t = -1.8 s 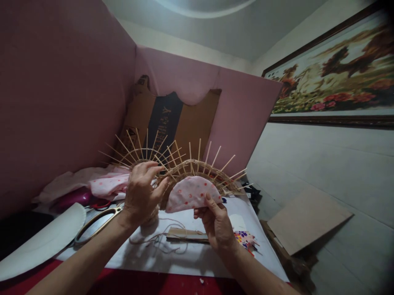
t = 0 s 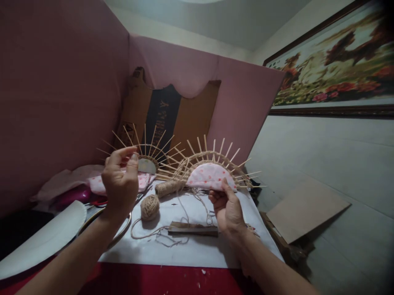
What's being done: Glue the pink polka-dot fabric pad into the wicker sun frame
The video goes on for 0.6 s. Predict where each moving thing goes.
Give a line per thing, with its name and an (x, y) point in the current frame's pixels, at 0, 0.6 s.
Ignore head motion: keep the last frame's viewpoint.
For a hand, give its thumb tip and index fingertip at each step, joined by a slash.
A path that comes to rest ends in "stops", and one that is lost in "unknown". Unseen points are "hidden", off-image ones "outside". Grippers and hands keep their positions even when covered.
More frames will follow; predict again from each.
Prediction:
wicker sun frame with pink polka-dot pad: (210, 170) (236, 155)
left hand: (137, 156)/(137, 150) (148, 164)/(146, 158)
right hand: (221, 179)/(221, 183) (248, 167)/(247, 169)

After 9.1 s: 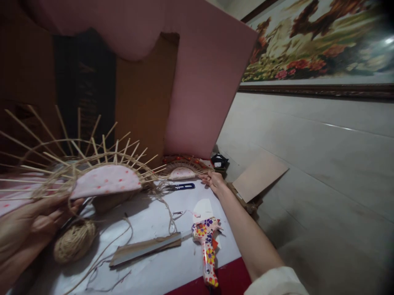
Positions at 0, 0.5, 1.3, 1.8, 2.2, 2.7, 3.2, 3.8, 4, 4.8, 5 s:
wicker sun frame with pink polka-dot pad: hidden (101, 161) (137, 181) (148, 180) (151, 176) (119, 195) (98, 188) (98, 191) (99, 192) (115, 210) (112, 213)
floral hot glue gun: (207, 234) (207, 234) (207, 234) (207, 234) (207, 234) (207, 234) (207, 234) (211, 234) (204, 230) (148, 201) (147, 199)

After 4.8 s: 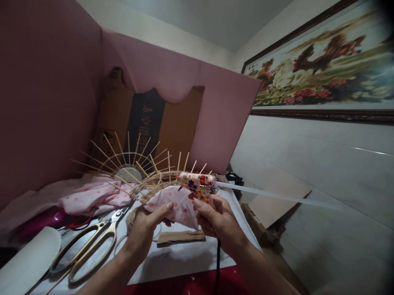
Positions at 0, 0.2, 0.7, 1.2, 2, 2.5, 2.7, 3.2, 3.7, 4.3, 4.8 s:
right hand: (194, 200)/(201, 208) (192, 197)/(199, 205) (190, 197)/(199, 207) (188, 195)/(195, 205) (188, 195)/(192, 206) (188, 195)/(191, 207) (188, 196)/(190, 206) (187, 196)/(188, 205) (188, 194)/(195, 207) (189, 192)/(197, 203) (192, 191)/(198, 202)

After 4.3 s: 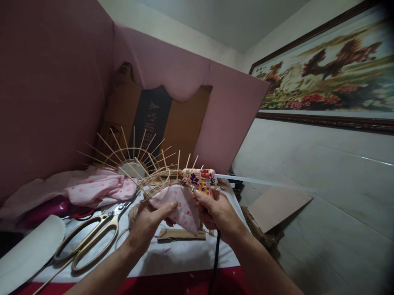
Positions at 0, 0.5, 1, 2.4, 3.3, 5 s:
floral hot glue gun: (201, 179) (203, 179) (203, 179) (202, 179) (212, 179) (198, 195)
left hand: (177, 201)/(174, 212) (177, 202)/(175, 210) (177, 202)/(174, 211) (177, 202)/(174, 210) (172, 196)/(172, 200) unknown
right hand: (194, 190)/(200, 201) (196, 190)/(202, 201) (196, 190)/(203, 202) (196, 191)/(202, 201) (207, 189)/(208, 199) (198, 207)/(195, 206)

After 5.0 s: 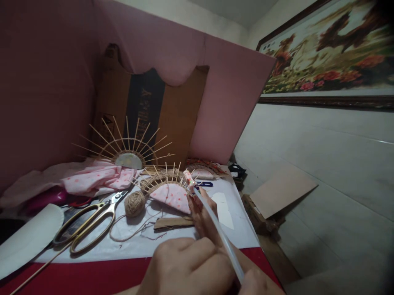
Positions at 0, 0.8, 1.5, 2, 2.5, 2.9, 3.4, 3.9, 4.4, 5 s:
wicker sun frame with pink polka-dot pad: (171, 190) (171, 190) (173, 188) (175, 188) (177, 188) stops
floral hot glue gun: (191, 184) (200, 179) (199, 180) (196, 182) (199, 180) stops
right hand: (191, 195)/(189, 195) (196, 187)/(197, 201) (193, 189)/(198, 198) (190, 190)/(194, 199) (193, 188)/(197, 199) stops

